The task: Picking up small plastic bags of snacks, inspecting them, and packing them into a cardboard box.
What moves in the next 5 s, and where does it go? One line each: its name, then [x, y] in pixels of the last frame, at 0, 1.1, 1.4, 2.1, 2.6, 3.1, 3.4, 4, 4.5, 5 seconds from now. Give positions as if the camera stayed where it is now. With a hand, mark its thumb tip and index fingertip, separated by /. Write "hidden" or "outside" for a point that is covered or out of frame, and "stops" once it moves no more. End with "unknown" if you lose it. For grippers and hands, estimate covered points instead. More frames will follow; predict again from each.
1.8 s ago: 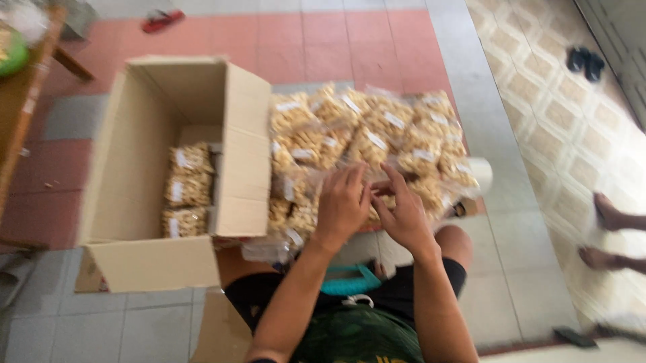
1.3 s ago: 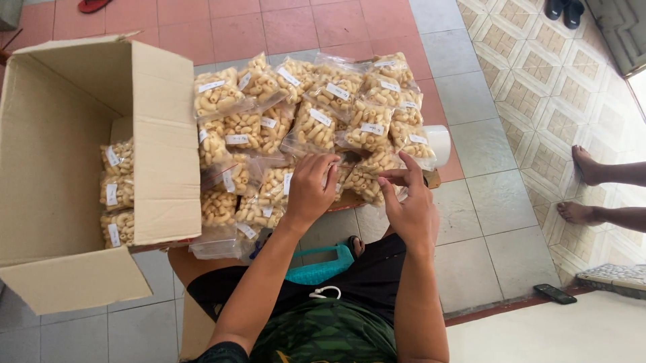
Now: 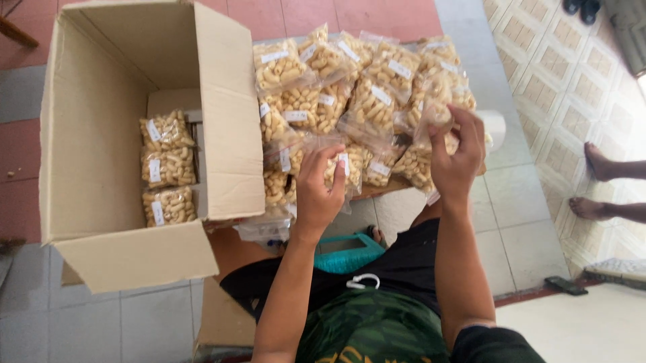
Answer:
clear zip bag of snacks with white label: [436, 116] [434, 136] [414, 140] [352, 151] [381, 159] [425, 143] [426, 135] [402, 135] [335, 162] [365, 128]
left hand: [340, 160]/[344, 145] [424, 136]/[409, 124] [408, 138]/[392, 111] [318, 149]/[321, 144] [372, 150]/[374, 137] [402, 135]/[403, 138] [404, 128]/[404, 132] [380, 128]/[363, 117] [300, 130]/[286, 129] [348, 162]/[336, 132]
right hand: [429, 123]/[448, 106] [445, 146]/[471, 121] [429, 148]/[435, 142] [364, 149]/[372, 144] [389, 145]/[398, 123] [455, 120]/[464, 100] [433, 146]/[456, 111] [402, 152]/[434, 125] [333, 181]/[352, 134] [379, 141]/[408, 107]

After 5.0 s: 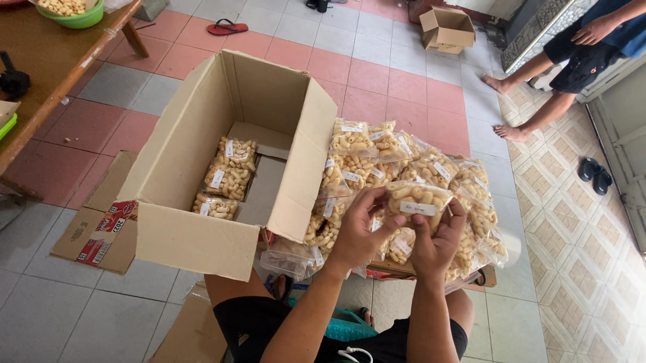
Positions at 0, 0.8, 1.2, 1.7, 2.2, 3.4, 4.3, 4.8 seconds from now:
clear zip bag of snacks with white label: [417, 202] [452, 218] [466, 216] [445, 195] [338, 148] [248, 121] [247, 129] [237, 131]
left hand: [404, 220]/[398, 195] [456, 234]/[442, 202] [477, 241]/[456, 200] [425, 231]/[424, 193] [251, 173]/[238, 147] [204, 171]/[174, 143] [217, 166]/[194, 140] [222, 171]/[204, 149]
right hand: [421, 217]/[452, 199] [458, 235]/[486, 217] [476, 230]/[507, 218] [461, 208]/[493, 193] [338, 160]/[356, 125] [244, 112]/[235, 100] [251, 130]/[255, 129] [233, 141]/[231, 125]

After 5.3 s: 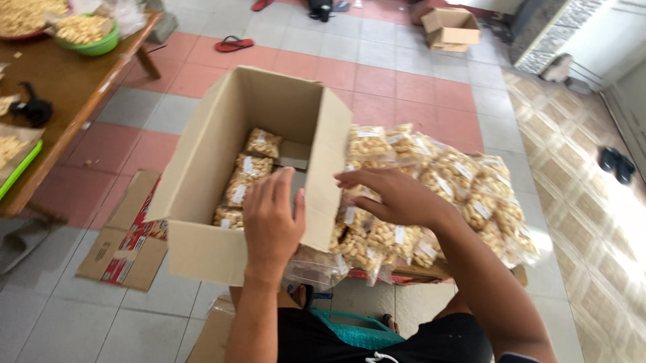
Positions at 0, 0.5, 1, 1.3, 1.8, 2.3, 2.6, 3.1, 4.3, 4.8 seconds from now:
clear zip bag of snacks with white label: [439, 186] [439, 186] [439, 186] [439, 186] [439, 186] [439, 186] [439, 186] [438, 205] [461, 244] [447, 248]
left hand: [302, 190]/[294, 171] [436, 281]/[440, 266] [454, 252]/[454, 237] [451, 249]/[453, 234] [445, 241]/[452, 227] [413, 260]/[414, 246] [408, 267]/[410, 254] [432, 243]/[432, 226] [466, 245]/[462, 227] [446, 249]/[446, 243]
right hand: [349, 203]/[337, 183] [485, 282]/[483, 262] [477, 261]/[479, 245] [484, 263]/[489, 249] [432, 263]/[442, 241] [431, 246]/[445, 233] [439, 224]/[450, 213] [455, 227]/[460, 221] [475, 250]/[483, 245] [462, 251]/[470, 250]

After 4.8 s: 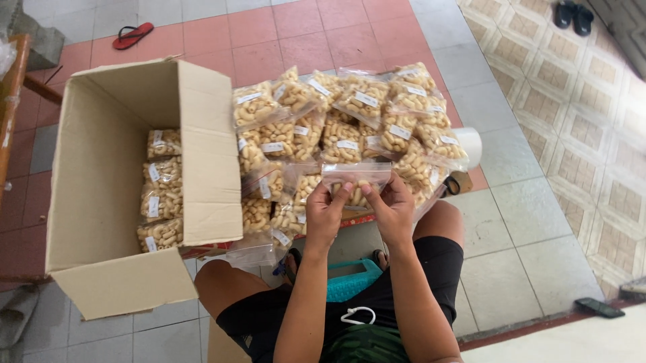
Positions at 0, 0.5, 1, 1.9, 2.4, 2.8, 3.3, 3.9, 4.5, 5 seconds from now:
clear zip bag of snacks with white label: [355, 185] [333, 197] [330, 194] [333, 187] [356, 182] [384, 178] [396, 179] [383, 186] [377, 178] [376, 182]
left hand: [351, 187]/[351, 181] [320, 195]/[322, 194] [327, 205]/[316, 183] [331, 189]/[321, 179] [355, 185]/[343, 181] [372, 180]/[369, 171] [402, 183]/[397, 176] [381, 187]/[378, 178] [373, 176]/[371, 172] [372, 188]/[371, 184]
right hand: [361, 185]/[370, 180] [349, 183]/[349, 184] [352, 179]/[350, 179] [350, 175]/[358, 168] [364, 180]/[369, 173] [397, 178]/[396, 176] [413, 174]/[418, 171] [396, 182]/[399, 179] [389, 176]/[389, 176] [391, 178]/[391, 176]

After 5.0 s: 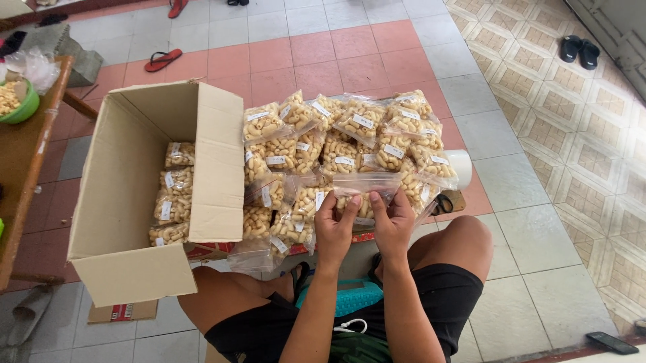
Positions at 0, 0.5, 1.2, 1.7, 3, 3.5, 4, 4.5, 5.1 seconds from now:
clear zip bag of snacks with white label: [363, 197] [349, 199] [356, 200] [332, 201] [344, 209] [332, 209] [327, 202] [327, 196] [285, 177]
left hand: [357, 201]/[356, 197] [342, 201]/[342, 197] [345, 197]/[349, 201] [316, 196]/[324, 206] [328, 174]/[322, 156] [315, 176]/[310, 165] [307, 184]/[301, 171] [310, 204]/[305, 177] [265, 195]/[232, 168]
right hand: [375, 192]/[375, 190] [356, 194]/[357, 191] [363, 197]/[368, 194] [348, 184]/[347, 189] [324, 234]/[344, 182] [320, 232]/[336, 183] [322, 225]/[338, 188] [329, 221]/[345, 185] [309, 192]/[315, 161]

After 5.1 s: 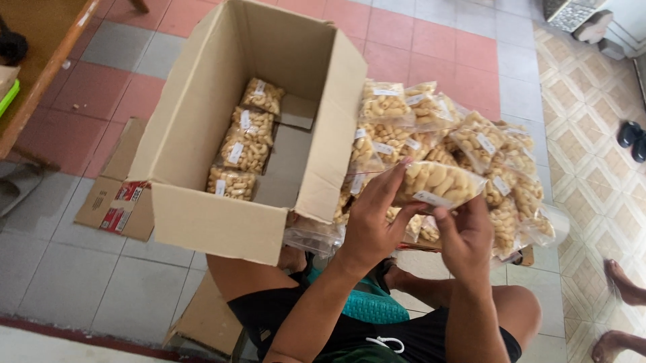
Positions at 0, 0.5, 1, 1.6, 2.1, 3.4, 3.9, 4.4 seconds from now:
clear zip bag of snacks with white label: [440, 186] [366, 79] [259, 156] [278, 192] [285, 193] hidden hidden hidden
clear zip bag of snacks with white label: [533, 224] [533, 224] [533, 224] [533, 224] [533, 224] [533, 224] [533, 224] [550, 218]
left hand: [425, 202]/[407, 159] [300, 164]/[284, 123] [231, 142]/[207, 116] [218, 140]/[210, 120] [218, 142]/[213, 124] [528, 243]/[541, 229] [539, 242]/[544, 228] [533, 233]/[557, 226]
right hand: [444, 208]/[461, 176] [371, 96]/[386, 76] [243, 146]/[243, 116] [248, 164]/[247, 150] [260, 164]/[261, 160] [558, 253]/[570, 251] [548, 245]/[566, 241] [602, 236]/[610, 236]

